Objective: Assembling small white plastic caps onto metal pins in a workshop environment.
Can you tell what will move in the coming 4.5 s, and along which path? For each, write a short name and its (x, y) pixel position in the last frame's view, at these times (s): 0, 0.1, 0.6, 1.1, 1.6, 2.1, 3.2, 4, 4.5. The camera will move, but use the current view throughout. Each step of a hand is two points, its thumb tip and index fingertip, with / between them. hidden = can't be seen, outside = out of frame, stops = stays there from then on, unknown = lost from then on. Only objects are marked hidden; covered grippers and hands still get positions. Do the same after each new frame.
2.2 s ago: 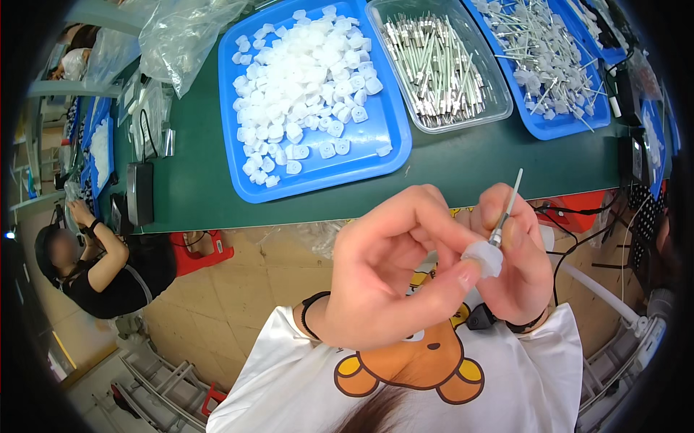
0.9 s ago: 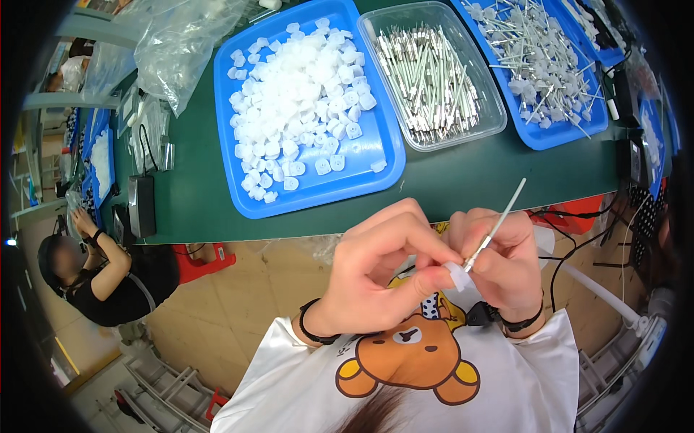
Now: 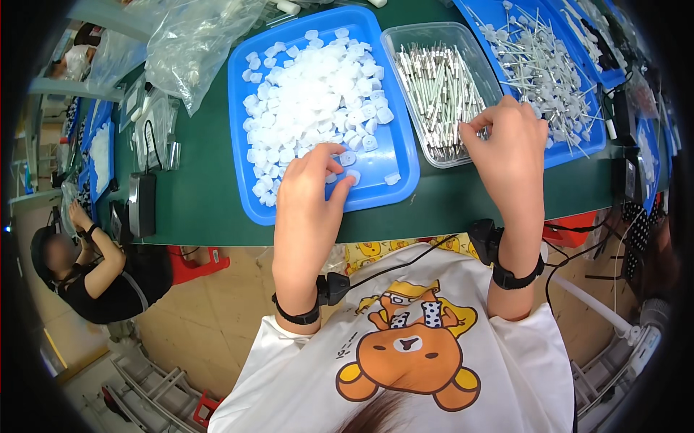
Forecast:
white plastic cap: (352, 176) (354, 178) (408, 244) (464, 300) (462, 298) (456, 292) (452, 285) (458, 299) (476, 297)
metal pin with pale green stem: hidden hidden (560, 236) (538, 326) (530, 333) (518, 332) (517, 323) (517, 338) (525, 331)
left hand: (346, 179)/(341, 154) (349, 180)/(346, 154) (407, 273)/(402, 224) (452, 326)/(444, 288) (452, 326)/(442, 282) (446, 320)/(445, 277) (441, 311)/(442, 269) (449, 322)/(444, 291) (448, 312)/(452, 304)
right hand: (471, 130)/(484, 135) (473, 125)/(485, 127) (531, 261)/(538, 225) (486, 329)/(527, 323) (484, 344)/(520, 317) (481, 342)/(515, 314) (472, 326)/(510, 298) (468, 350)/(507, 313) (452, 332)/(488, 311)

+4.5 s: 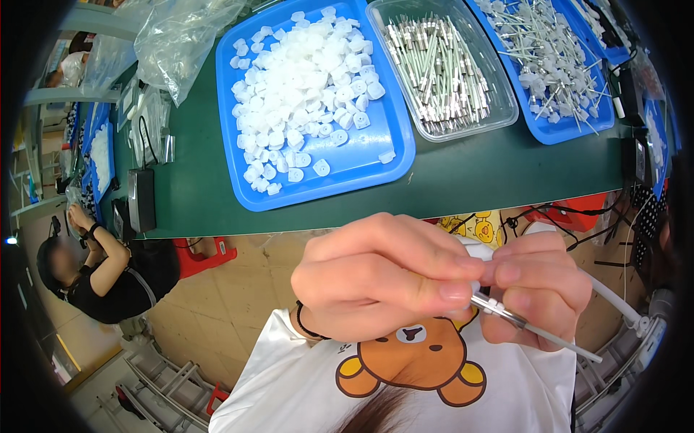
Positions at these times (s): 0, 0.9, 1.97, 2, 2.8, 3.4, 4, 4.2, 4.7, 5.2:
white plastic cap: (474, 287) (478, 243) (475, 257) (475, 257) (520, 152) hidden hidden hidden hidden hidden
metal pin with pale green stem: (531, 328) (536, 212) (498, 209) (501, 209) (558, 132) hidden hidden hidden hidden hidden
metal pin with pale green stem: hidden hidden hidden hidden hidden hidden hidden hidden (530, 101) (568, 166)
left hand: (443, 303)/(444, 294) (463, 264)/(466, 222) (450, 255)/(461, 231) (451, 254)/(461, 231) (469, 198)/(473, 156) unknown
right hand: (447, 326)/(488, 303) (499, 227)/(499, 210) (497, 211)/(475, 234) (499, 211)/(476, 230) (547, 143)/(526, 133) (492, 122)/(495, 107) (430, 106)/(438, 97) (432, 101)/(442, 90) (514, 113)/(516, 84) (536, 183)/(550, 139)

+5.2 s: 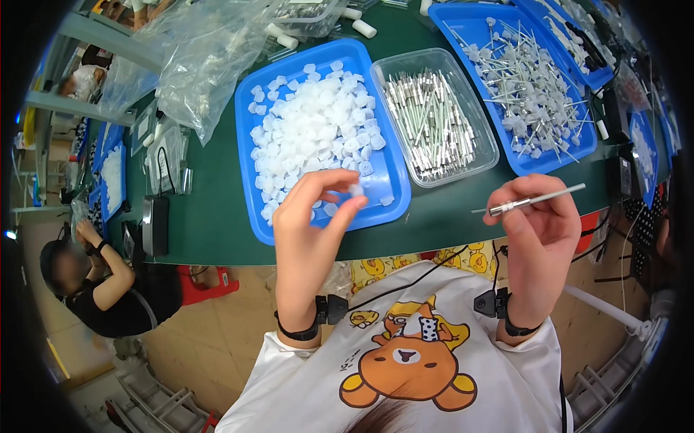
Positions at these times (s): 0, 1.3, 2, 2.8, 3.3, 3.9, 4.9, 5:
white plastic cap: (356, 191) (430, 301) (419, 294) (425, 287) (426, 284) (430, 278) (458, 262) (461, 266)
metal pin with pale green stem: (531, 200) (505, 350) (496, 350) (495, 334) (499, 328) (489, 316) (483, 230) (481, 231)
left hand: (356, 200)/(351, 179) (402, 301)/(439, 280) (398, 284)/(428, 275) (411, 287)/(429, 266) (411, 274)/(435, 267) (420, 278)/(436, 259) (438, 266)/(436, 246) (439, 270)/(441, 249)
right hand: (505, 216)/(516, 180) (462, 332)/(493, 338) (451, 314)/(468, 322) (452, 309)/(477, 310) (455, 305)/(475, 305) (451, 298)/(465, 298) (482, 249)/(464, 230) (483, 249)/(463, 231)

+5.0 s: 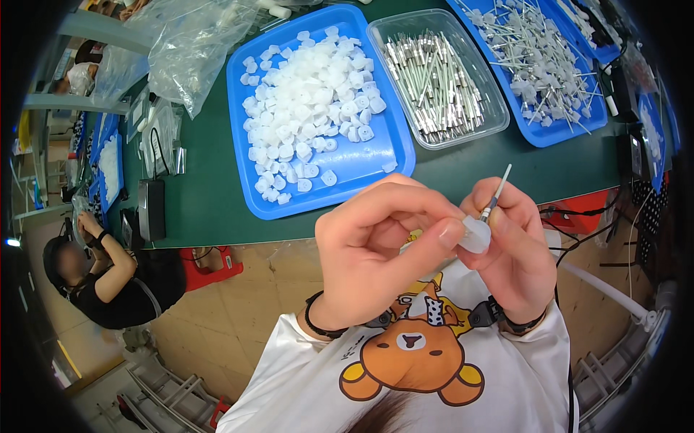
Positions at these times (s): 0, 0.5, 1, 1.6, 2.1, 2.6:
white plastic cap: (475, 235) (466, 237) (454, 270) (457, 227) (458, 232) (450, 237)
metal pin with pale green stem: (497, 195) (502, 202) (506, 236) (475, 195) (475, 196) (468, 197)
left hand: (451, 239)/(452, 214) (460, 249)/(456, 215) (444, 271)/(444, 252) (446, 248)/(448, 198) (443, 246)/(446, 210) (442, 238)/(440, 213)
right hand: (499, 216)/(475, 195) (494, 224)/(477, 204) (470, 267)/(466, 248) (469, 216)/(444, 210) (480, 216)/(457, 213) (467, 215)/(445, 206)

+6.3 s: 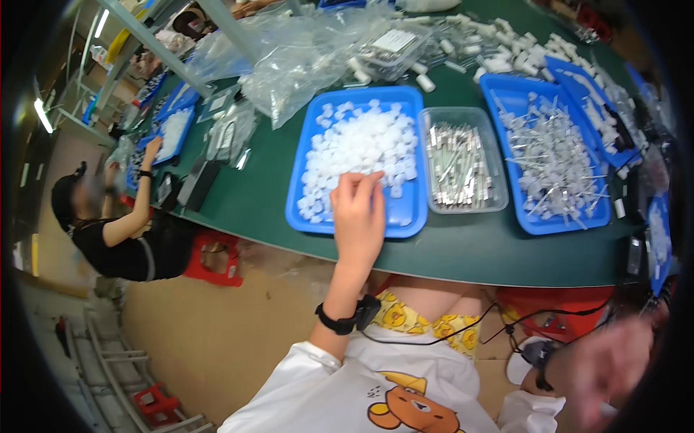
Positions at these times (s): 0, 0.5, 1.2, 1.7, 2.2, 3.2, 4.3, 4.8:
white plastic cap: hidden hidden (375, 199) (408, 242) (421, 248) (433, 278) (432, 270) (431, 271)
metal pin with pale green stem: hidden hidden (463, 193) (504, 275) (514, 270) (474, 310) (471, 304) (475, 299)
left hand: (377, 188)/(380, 177) (381, 199)/(382, 184) (382, 211)/(376, 180) (417, 257)/(414, 226) (410, 265)/(416, 232) (417, 293)/(423, 258) (418, 285)/(421, 254) (418, 285)/(426, 254)

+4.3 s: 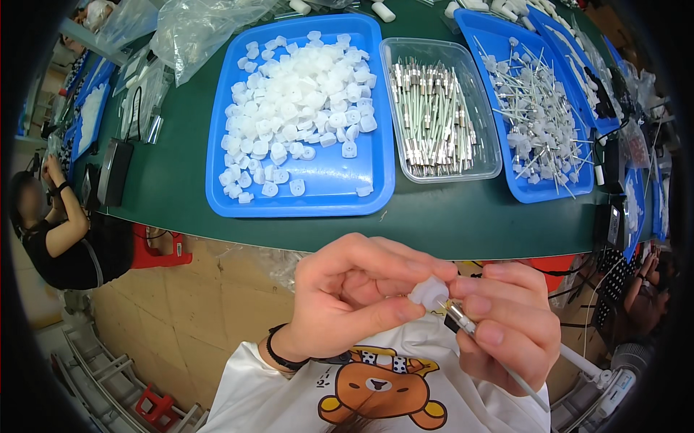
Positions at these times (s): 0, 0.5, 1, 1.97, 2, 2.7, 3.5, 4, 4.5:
white plastic cap: (429, 293) (426, 293) (429, 299) (428, 312) (428, 312) (429, 314) (430, 319) (443, 325) (442, 307)
metal pin with pale green stem: (493, 353) (498, 344) (499, 348) (497, 364) (497, 365) (485, 362) (490, 361) (494, 356) (503, 303)
left hand: (407, 312)/(412, 272) (406, 308)/(419, 271) (407, 317)/(422, 282) (421, 325)/(412, 294) (421, 326)/(412, 294) (416, 333)/(409, 289) (415, 346)/(410, 304) (422, 325)/(414, 316) (429, 327)/(425, 289)
right hand: (452, 333)/(481, 331) (451, 332)/(475, 323) (453, 336)/(482, 329) (452, 339)/(482, 345) (452, 339)/(482, 346) (450, 358)/(477, 353) (452, 359)/(474, 351) (444, 366)/(471, 350) (458, 309)/(475, 296)

